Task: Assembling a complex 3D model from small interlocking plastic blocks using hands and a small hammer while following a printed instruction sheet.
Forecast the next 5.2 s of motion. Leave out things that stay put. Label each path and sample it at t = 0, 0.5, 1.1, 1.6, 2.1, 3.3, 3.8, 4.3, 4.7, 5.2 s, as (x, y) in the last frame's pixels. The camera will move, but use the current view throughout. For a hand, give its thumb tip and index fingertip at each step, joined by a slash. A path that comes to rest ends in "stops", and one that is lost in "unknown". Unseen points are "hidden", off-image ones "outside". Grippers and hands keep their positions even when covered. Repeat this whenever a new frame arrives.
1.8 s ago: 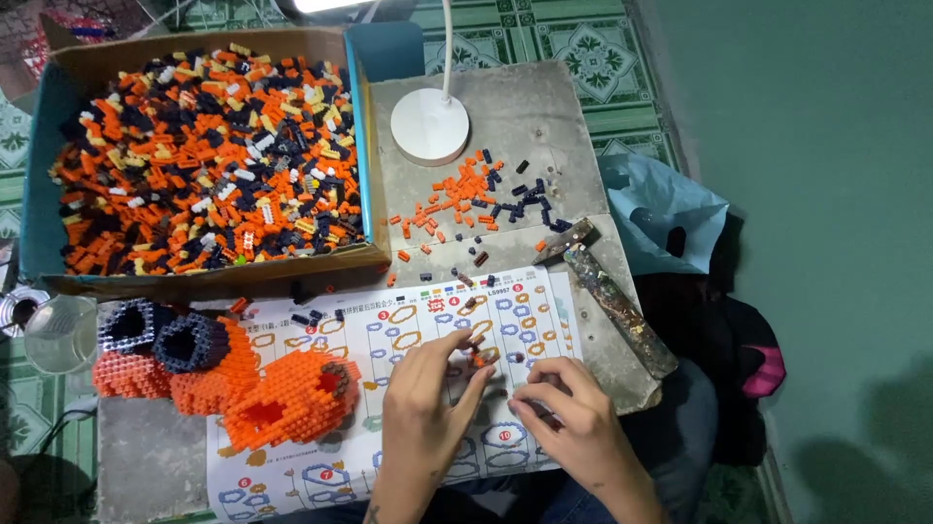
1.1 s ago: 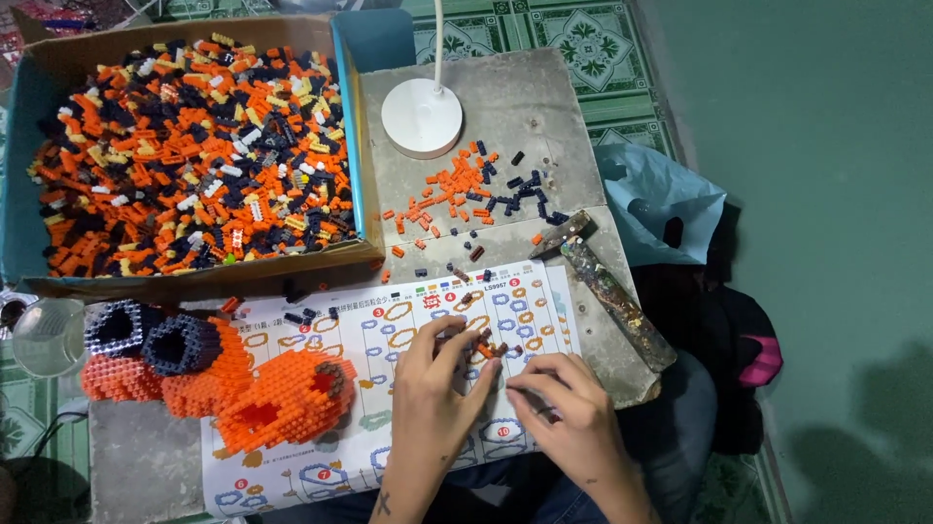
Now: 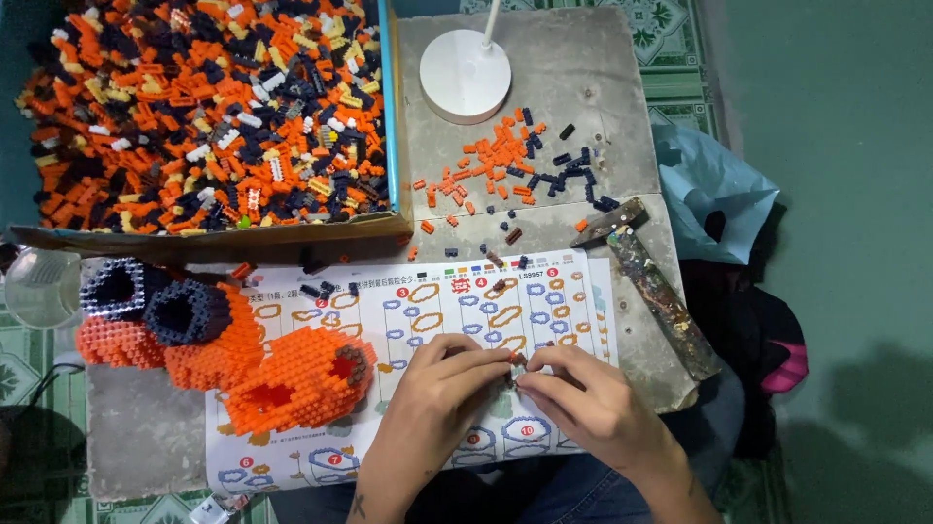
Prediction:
small brown and orange block assembly: (515, 365) (515, 365) (511, 360) (512, 370) (511, 374) (526, 403) (526, 402) (529, 408) (520, 399) (517, 383)
tiny dark brown block: (567, 339) (567, 339) (567, 339) (544, 355) (555, 336) hidden hidden hidden hidden hidden
left hand: (494, 400)/(511, 362) (498, 393)/(509, 364) (499, 390)/(509, 362) (507, 397)/(500, 388) (512, 402)/(509, 336) (526, 424)/(532, 393) (529, 424)/(531, 394) (529, 427)/(531, 398) (518, 414)/(521, 392) (530, 403)/(521, 366)
right hand: (530, 396)/(526, 380) (528, 393)/(525, 375) (526, 400)/(514, 380) (564, 380)/(558, 352) (558, 353)/(555, 327) (539, 428)/(547, 409) (541, 426)/(550, 410) (540, 434)/(548, 418) (531, 424)/(534, 404) (555, 358)/(546, 337)

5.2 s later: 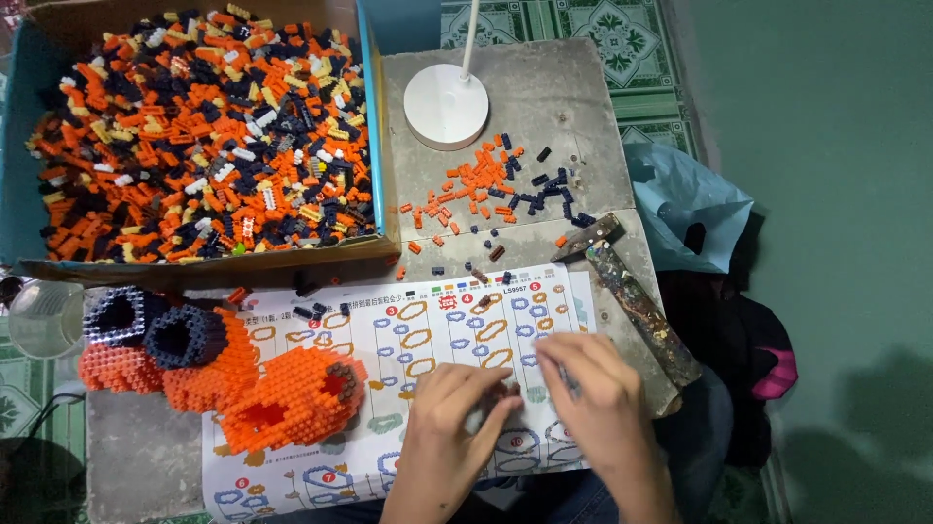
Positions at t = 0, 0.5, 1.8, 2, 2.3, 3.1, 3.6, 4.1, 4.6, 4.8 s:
small brown and orange block assembly: (509, 389) (490, 396) (492, 405) (489, 407) (489, 409) (497, 403) (493, 427) (493, 445) (479, 474) (473, 475)
left hand: (522, 408)/(512, 373) (482, 397)/(484, 390) (496, 423)/(500, 403) (492, 424)/(497, 405) (493, 428)/(495, 409) (505, 428)/(506, 400) (506, 452)/(501, 428) (494, 456)/(500, 442) (473, 480)/(482, 478) (465, 479)/(470, 469)
right hand: (544, 364)/(534, 343) (483, 273)/(484, 268) (516, 421)/(510, 399) (513, 426)/(509, 404) (513, 426)/(509, 406) (521, 416)/(520, 386) (509, 441)/(507, 421) (504, 465)/(495, 441) (488, 498)/(488, 473) (484, 499)/(482, 475)

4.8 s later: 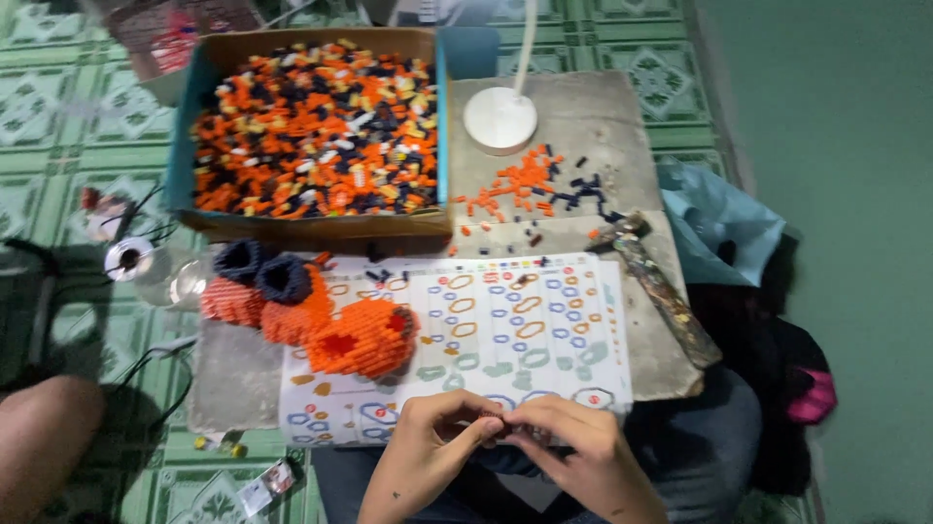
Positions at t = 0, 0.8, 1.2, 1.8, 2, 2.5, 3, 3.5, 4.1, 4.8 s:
small worn hammer: (659, 288) (659, 288) (659, 288) (659, 288) (659, 288) (659, 288) (659, 288) (660, 283) (616, 312) (504, 371)
hollow orange block model with brown patch: (362, 339) (367, 344) (365, 340) (367, 339) (371, 340) (381, 345) (382, 357) (401, 366) stops
small brown and orange block assembly: (506, 422) (404, 324) (401, 323) (398, 322) (397, 321) (398, 322) (394, 338) (420, 344) stops
left hand: (499, 425)/(502, 420) (398, 358)/(386, 323) (393, 349)/(387, 322) (397, 351)/(383, 307) (402, 354)/(387, 305) (401, 351)/(389, 310) (401, 362)/(380, 321) (421, 371)/(403, 328) stops
right hand: (514, 443)/(514, 418) (421, 334)/(413, 316) (417, 336)/(404, 314) (424, 337)/(406, 323) (424, 335)/(406, 322) (426, 337)/(408, 323) (412, 353)/(397, 332) (663, 340)/(690, 294) (633, 390)/(636, 322) (550, 432)/(529, 390)

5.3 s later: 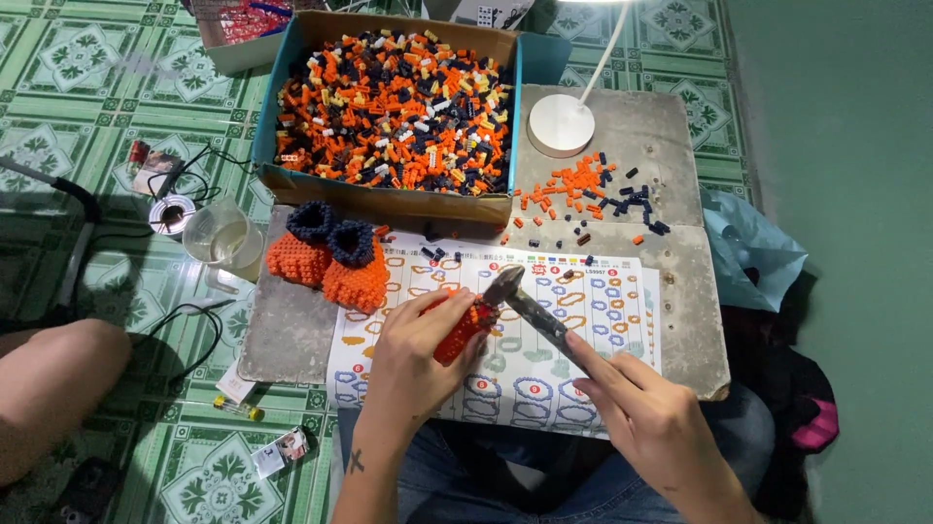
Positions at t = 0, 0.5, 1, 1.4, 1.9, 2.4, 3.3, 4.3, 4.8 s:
small worn hammer: (548, 326) (533, 324) (521, 337) (526, 343) (530, 347) (540, 348) (556, 345) (533, 328) (531, 341)
right hand: (583, 386)/(572, 338) (569, 382)/(553, 336) (566, 395)/(542, 344) (569, 402)/(550, 358) (576, 416)/(557, 367) (585, 418)/(572, 373) (601, 414)/(593, 367) (574, 389)/(556, 339) (571, 408)/(561, 355)

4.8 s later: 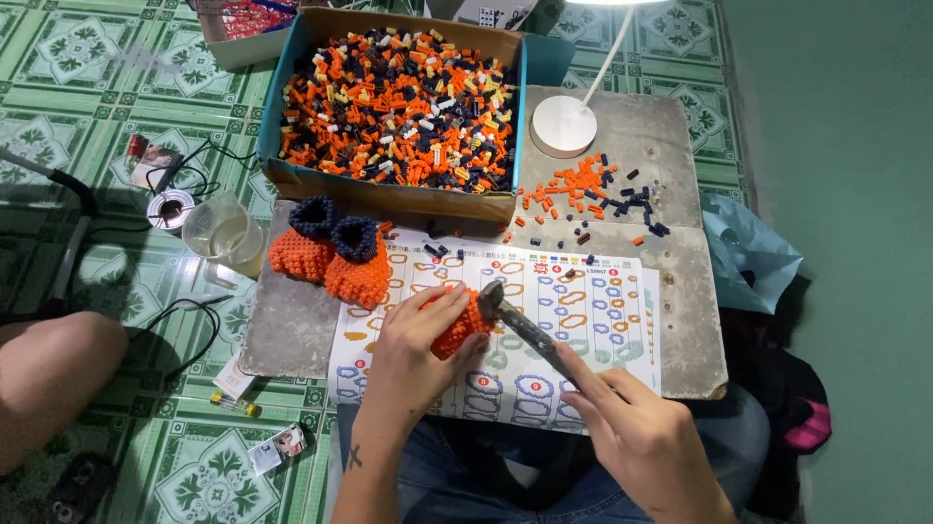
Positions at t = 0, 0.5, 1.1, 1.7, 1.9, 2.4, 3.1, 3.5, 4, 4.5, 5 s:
small worn hammer: (532, 335) (539, 346) (541, 341) (543, 327) (527, 328) (540, 336) (617, 370) (586, 389) (579, 370) (551, 348) (538, 344)
hollow orange block model with brown patch: (458, 322) (457, 322) (458, 323) (460, 323) (458, 325) (459, 322) (486, 354) (496, 375) (471, 321) stops
small brown and orange block assembly: hidden hidden hidden hidden hidden hidden (509, 315) (515, 337) (491, 290) hidden hidden
left hand: (486, 341)/(468, 295) (475, 342)/(468, 292) (476, 342)/(467, 293) (488, 340)/(466, 297) (486, 343)/(466, 297) (481, 341)/(468, 293) (495, 367)/(486, 313) (497, 388)/(498, 332) (487, 342)/(468, 289) (484, 353)/(480, 303) (490, 354)/(477, 306)
right hand: (571, 400)/(562, 347) (581, 419)/(571, 369) (579, 413)/(571, 364) (576, 400)/(573, 350) (563, 394)/(550, 341) (574, 405)/(567, 353) (632, 430)/(636, 381) (603, 462)/(612, 409) (595, 439)/(607, 389) (577, 424)/(576, 376) (570, 423)/(569, 376)

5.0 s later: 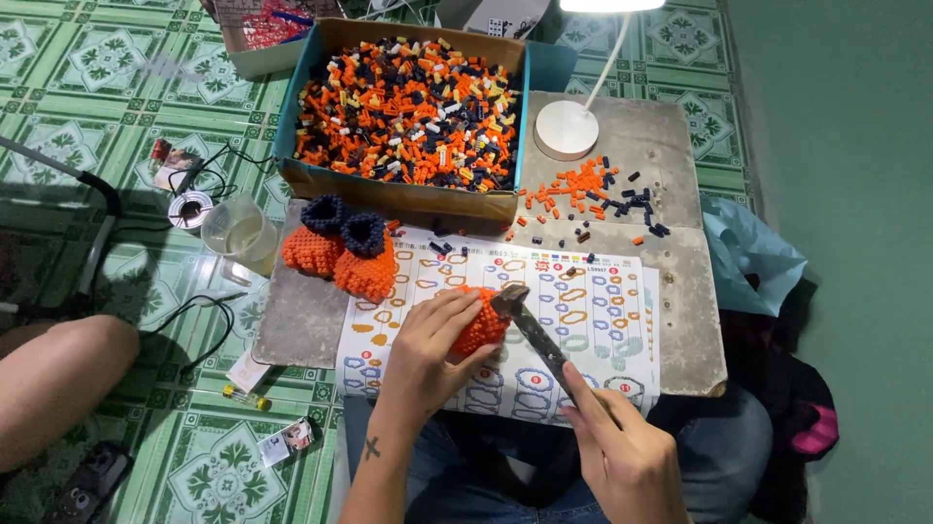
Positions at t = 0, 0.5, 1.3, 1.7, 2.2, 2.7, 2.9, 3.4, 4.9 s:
small worn hammer: (539, 339) (536, 331) (560, 352) (538, 352) (536, 333) (671, 331) (672, 335) (652, 335) (664, 309)
hollow orange block model with brown patch: (475, 323) (475, 324) (474, 325) (473, 325) (476, 326) (483, 325) (488, 328) (485, 314) (433, 293)
small brown and orange block assembly: hidden hidden (501, 307) (503, 307) (505, 308) (508, 309) (507, 313) (507, 300) (458, 277)
left hand: (493, 349)/(481, 302) (493, 349)/(479, 306) (488, 349)/(478, 305) (489, 349)/(478, 302) (491, 353)/(479, 306) (509, 353)/(491, 296) (504, 340)/(500, 300) (500, 331)/(500, 286) (433, 335)/(416, 273)
right hand: (571, 416)/(569, 369) (567, 405)/(562, 355) (584, 424)/(584, 380) (571, 422)/(565, 378) (567, 407)/(563, 363) (682, 396)/(691, 356) (685, 392)/(683, 355) (678, 403)/(657, 353) (673, 368)/(677, 332)

